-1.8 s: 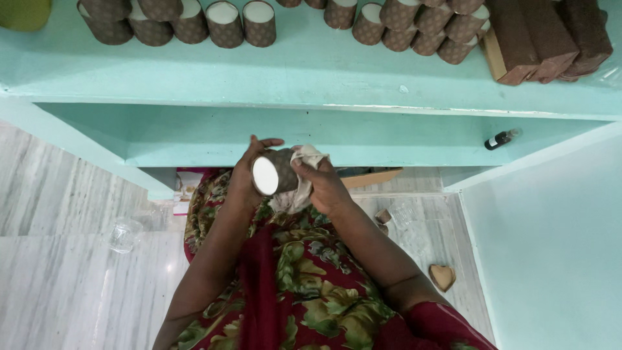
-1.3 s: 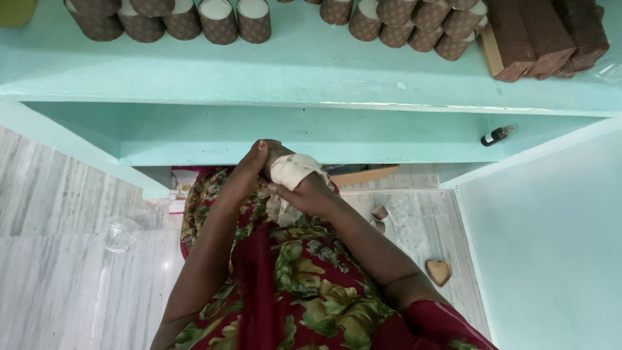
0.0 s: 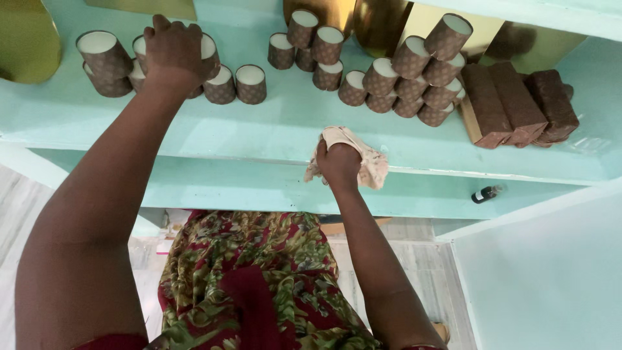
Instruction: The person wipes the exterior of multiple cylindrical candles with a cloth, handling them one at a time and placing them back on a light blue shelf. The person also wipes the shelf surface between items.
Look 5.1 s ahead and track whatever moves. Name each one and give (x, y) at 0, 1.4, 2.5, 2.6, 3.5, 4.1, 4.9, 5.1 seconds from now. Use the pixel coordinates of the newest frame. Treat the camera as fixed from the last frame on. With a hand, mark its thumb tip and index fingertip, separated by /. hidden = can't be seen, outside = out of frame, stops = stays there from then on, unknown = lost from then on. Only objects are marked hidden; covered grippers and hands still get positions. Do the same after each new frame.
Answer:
cream floral cloth: (352, 154) (349, 155) (268, 220) (274, 213) (287, 203) (267, 220) (275, 211) (318, 174)
brown patterned cylindrical candle cup: (202, 56) (185, 60) stops
brown patterned cylindrical candle cup: (328, 45) (315, 44) (249, 206) (246, 207) (251, 207) (220, 209) (236, 189) (213, 167)
left hand: (213, 65)/(190, 42) (313, 63)/(308, 46) (234, 186)/(255, 197) (231, 185)/(254, 198) (245, 200)/(251, 200) (206, 185)/(216, 185) (227, 195)/(225, 174) (211, 176)/(195, 149)
right hand: (322, 139)/(325, 135) (315, 142)/(316, 140) (244, 230)/(248, 211) (251, 221)/(254, 210) (250, 230)/(253, 204) (270, 200)/(266, 193) (266, 218)/(261, 208) (311, 168)/(312, 161)

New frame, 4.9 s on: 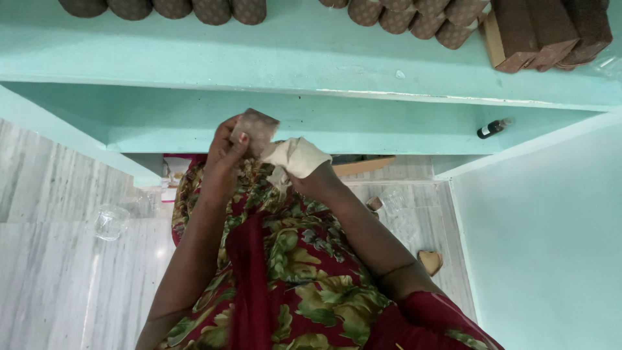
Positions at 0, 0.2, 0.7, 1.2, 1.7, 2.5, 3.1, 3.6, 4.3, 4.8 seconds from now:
cream floral cloth: (294, 158) (339, 119) (369, 92) (367, 89) (368, 90) (299, 169) (284, 165) (301, 181) (280, 177) (298, 169)
brown patterned cylindrical candle cup: (255, 133) (231, 107) outside outside stops
brown patterned cylindrical candle cup: (333, 2) (333, 2) (333, 2) (333, 2) outside (294, 135) (272, 149) (291, 155) (268, 145) (279, 134)
left hand: (248, 137)/(242, 116) (232, 114)/(211, 86) outside (298, 8)/outside (356, 8)/outside (284, 121)/(285, 106) (260, 124)/(275, 134) (272, 144)/(269, 149) (255, 134)/(264, 134) (260, 142)/(258, 107)
right hand: (285, 165)/(280, 155) (332, 111)/(334, 104) (346, 88)/(356, 76) (344, 89)/(350, 81) (343, 89)/(348, 81) (317, 118)/(305, 128) (265, 176)/(270, 154) (326, 117)/(314, 119) (280, 163)/(280, 137) (300, 132)/(293, 124)

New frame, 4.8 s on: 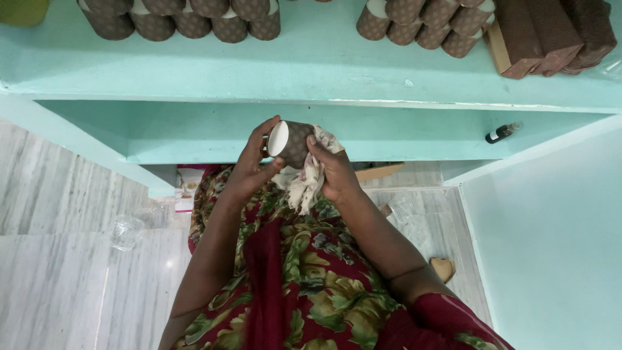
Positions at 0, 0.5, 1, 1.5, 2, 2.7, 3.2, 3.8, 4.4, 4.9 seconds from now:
cream floral cloth: (310, 177) (333, 133) (354, 100) (354, 99) (357, 107) (542, 8) outside (324, 186) (328, 160) (310, 174)
brown patterned cylindrical candle cup: (292, 143) (207, 99) outside outside stops
brown patterned cylindrical candle cup: outside outside outside outside outside outside outside (327, 143) (300, 141) (306, 140)
left hand: (274, 151)/(271, 117) (196, 105)/(179, 84) outside (163, 12)/outside (337, 86)/(337, 60) (344, 82)/(327, 58) (338, 83)/(323, 61) (308, 140)/(312, 121) (293, 142)/(293, 120) (290, 133)/(298, 130)
right hand: (311, 141)/(305, 133) (325, 110)/(326, 105) (332, 91)/(333, 90) (330, 91)/(333, 94) (338, 100)/(338, 96) outside outside (330, 131)/(312, 131) (337, 143)/(327, 138) (306, 154)/(304, 146)

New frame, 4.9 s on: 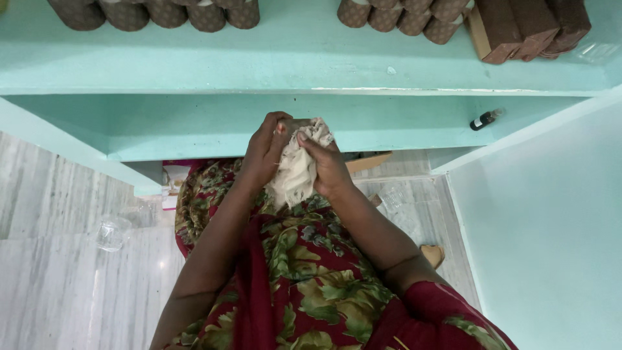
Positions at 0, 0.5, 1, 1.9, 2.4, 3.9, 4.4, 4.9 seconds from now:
cream floral cloth: (298, 165) (292, 165) (295, 158) (345, 88) (347, 91) (451, 15) (296, 191) (307, 157)
brown patterned cylindrical candle cup: (293, 131) (277, 142) (281, 137) outside outside outside stops
brown patterned cylindrical candle cup: outside outside outside outside outside outside (271, 146) (272, 150)
left hand: (276, 125)/(285, 122) (266, 118)/(287, 129) (268, 126)/(283, 129) outside outside (256, 90)/(255, 73) (239, 134)/(274, 121) (250, 136)/(266, 131)
right hand: (293, 146)/(291, 138) (275, 167)/(279, 152) (281, 163)/(282, 152) (327, 77)/(331, 76) (326, 81)/(333, 85) (428, 14)/(429, 13) (297, 152)/(285, 140) (293, 147)/(290, 141)

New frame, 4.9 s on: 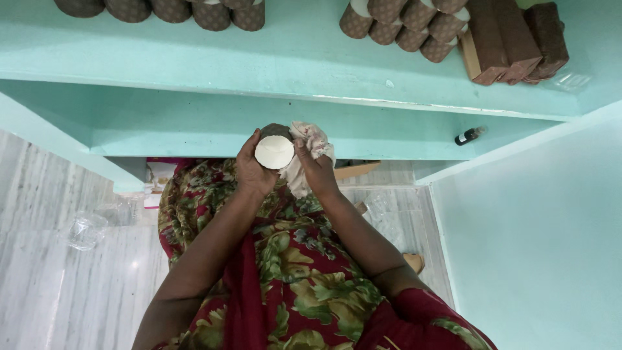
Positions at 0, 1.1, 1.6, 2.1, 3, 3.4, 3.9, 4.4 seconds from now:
cream floral cloth: (309, 156) (291, 173) (294, 171) (301, 175) (358, 95) (362, 88) (362, 92) (412, 66)
brown patterned cylindrical candle cup: (275, 147) (276, 148) (279, 148) (289, 148) outside outside outside outside
brown patterned cylindrical candle cup: (386, 9) (386, 9) (386, 9) (386, 9) (386, 9) (386, 9) (386, 9) (405, 15)
left hand: (255, 131)/(271, 128) (261, 128)/(277, 131) (264, 126)/(275, 131) (274, 134)/(280, 129) outside unknown
right hand: (297, 144)/(293, 140) (282, 167)/(289, 151) (276, 171)/(282, 150) (286, 158)/(285, 149) (334, 68)/(338, 76) (337, 67)/(338, 78) (337, 72)/(339, 78) (399, 47)/(405, 38)

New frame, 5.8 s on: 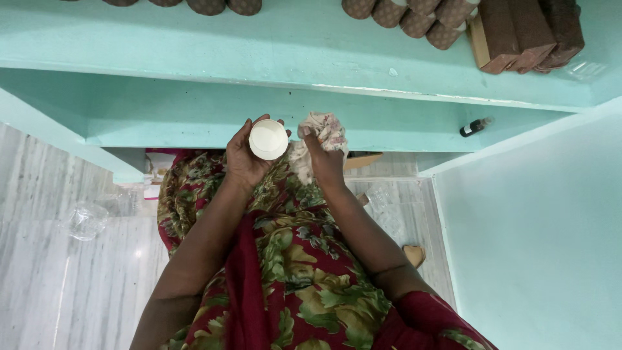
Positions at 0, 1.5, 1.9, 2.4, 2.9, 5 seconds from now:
cream floral cloth: (319, 142) (318, 155) (306, 148) (300, 147) (305, 153) (349, 87)
brown patterned cylindrical candle cup: (268, 139) (305, 159) (278, 152) (279, 145) (256, 153) hidden
left hand: (245, 121)/(267, 117) (289, 145)/(292, 143) (272, 139)/(278, 137) (280, 141)/(285, 141) (242, 122)/(253, 127) unknown
right hand: (308, 133)/(307, 125) (321, 123)/(305, 131) (280, 167)/(284, 145) (281, 168)/(282, 147) (306, 138)/(302, 129) (324, 77)/(327, 66)

